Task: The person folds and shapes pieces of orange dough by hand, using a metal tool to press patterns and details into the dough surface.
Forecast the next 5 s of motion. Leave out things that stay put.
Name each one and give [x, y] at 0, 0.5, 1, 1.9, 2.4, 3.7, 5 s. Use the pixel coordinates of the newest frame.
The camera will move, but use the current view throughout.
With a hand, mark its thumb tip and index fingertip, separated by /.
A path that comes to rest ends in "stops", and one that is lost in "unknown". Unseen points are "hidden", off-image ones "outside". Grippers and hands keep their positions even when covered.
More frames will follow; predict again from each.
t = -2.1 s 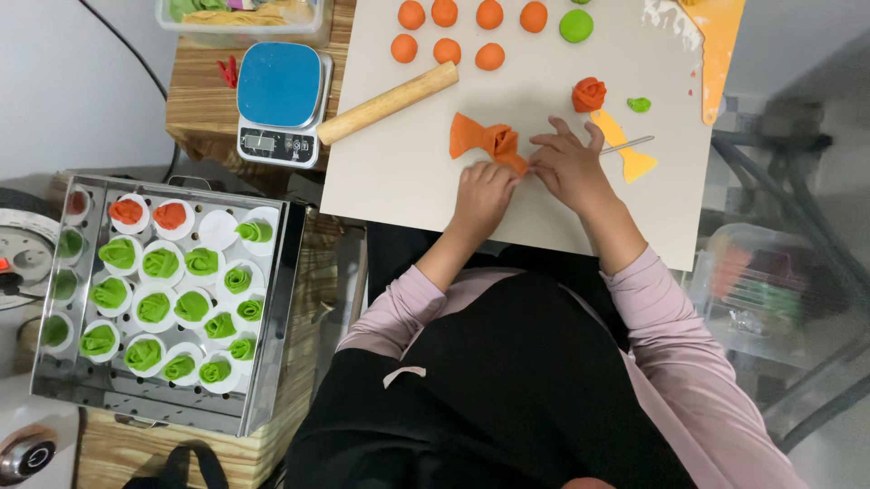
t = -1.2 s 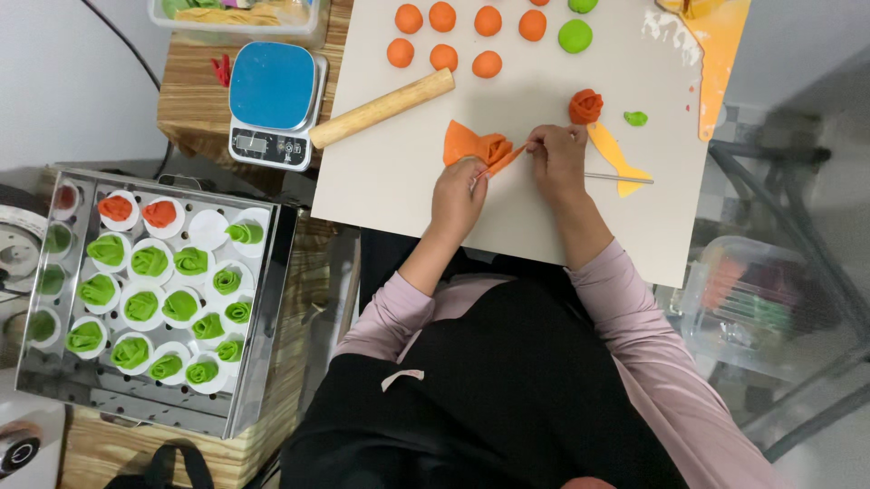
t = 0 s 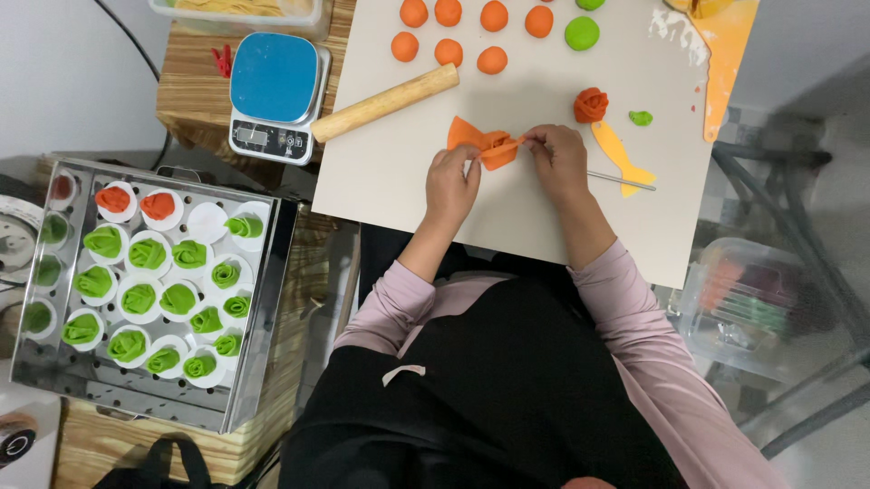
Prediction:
left hand: [477, 161]/[479, 156] [474, 158]/[478, 152] [473, 155]/[472, 149] [477, 154]/[480, 150] [480, 157]/[480, 148] [488, 157]/[493, 152] [492, 165]/[496, 161]
right hand: [531, 136]/[527, 137] [527, 143]/[524, 145] [523, 143]/[519, 142] [518, 146]/[518, 148] [512, 155]/[514, 138] [495, 158]/[499, 143] [506, 149]/[503, 142]

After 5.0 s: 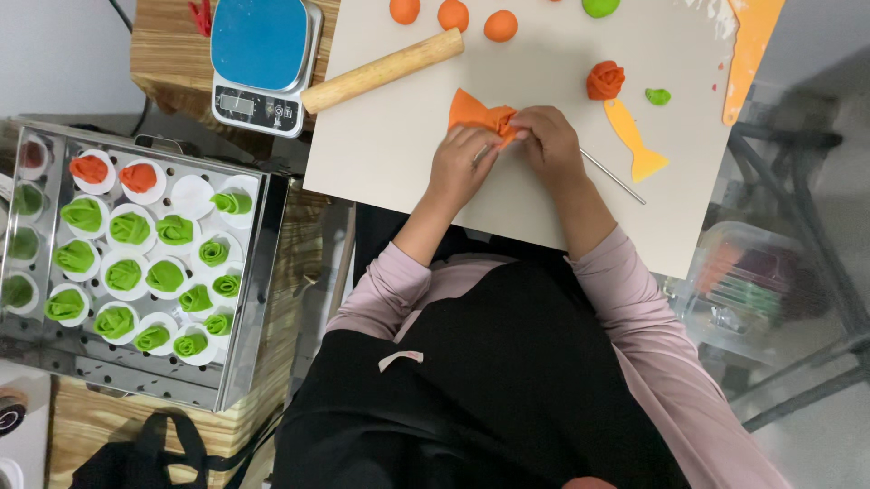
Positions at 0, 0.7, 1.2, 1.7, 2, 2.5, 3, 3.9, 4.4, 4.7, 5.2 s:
left hand: [498, 146]/[503, 142] [487, 142]/[493, 135] [482, 142]/[488, 138] [479, 142]/[486, 136] [479, 140]/[486, 136] [478, 140]/[487, 136] [478, 142]/[488, 136] [484, 139]/[488, 131] [484, 137]/[485, 137] [482, 139]/[487, 136] [488, 149]/[488, 140]
right hand: [514, 130]/[511, 121] [512, 125]/[513, 109] [508, 128]/[508, 109] [518, 123]/[505, 106] [533, 113]/[526, 92] [529, 112]/[518, 95] [525, 109]/[509, 88] [534, 113]/[521, 80] [533, 113]/[515, 82] [546, 114]/[541, 92] [589, 169]/[600, 171]

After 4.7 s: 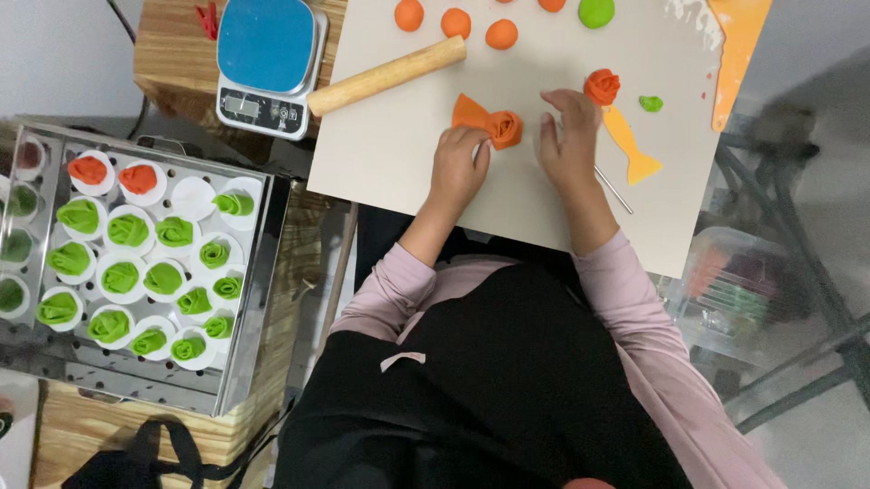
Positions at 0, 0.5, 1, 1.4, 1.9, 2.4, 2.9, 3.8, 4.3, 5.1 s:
thin metal stick tool: [604, 179] [590, 164] [591, 170] [537, 139] [511, 151] [509, 145] [511, 149] [571, 61] stops
left hand: [486, 142]/[490, 140] [491, 152]/[491, 144] [496, 160]/[491, 140] [482, 149]/[482, 130] [477, 150]/[481, 140] [477, 151]/[479, 142] [481, 154]/[483, 142] [487, 154]/[483, 125] stops
right hand: [548, 118]/[544, 97] [589, 172]/[599, 174] [592, 171]/[599, 174] [538, 149]/[565, 115] [500, 156]/[497, 145] [493, 148]/[497, 142] [498, 148]/[500, 144] [558, 71]/[556, 71] [547, 71]/[547, 75] [553, 70]/[549, 75]

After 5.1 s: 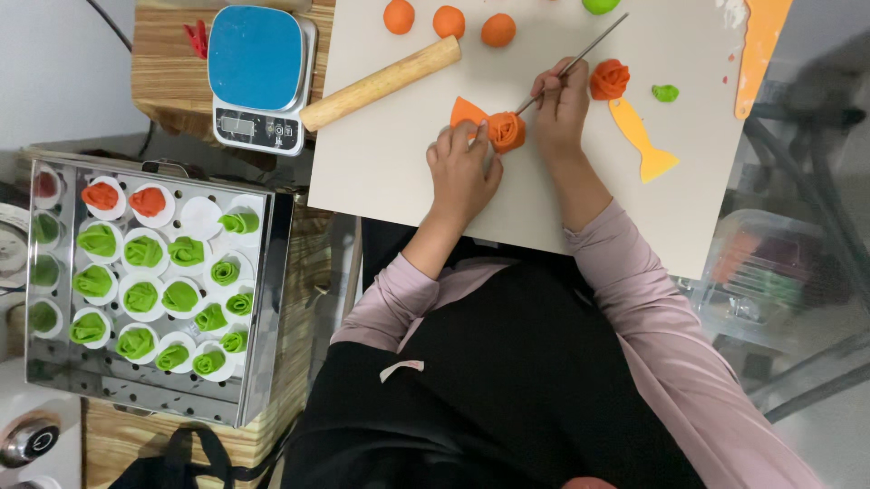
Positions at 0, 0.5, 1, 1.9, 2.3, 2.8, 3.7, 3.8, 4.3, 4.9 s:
thin metal stick tool: [572, 64] [571, 64] [572, 69] [566, 88] [563, 93] [564, 96] [590, 119] [585, 119] [575, 130] [563, 130]
right hand: [555, 73]/[551, 77] [561, 74]/[555, 78] [562, 78]/[555, 82] [557, 97]/[550, 100] [553, 103]/[546, 106] [554, 108]/[547, 108] [556, 123]/[566, 124] [550, 126]/[559, 125] [540, 131]/[551, 132] [533, 134]/[539, 137]

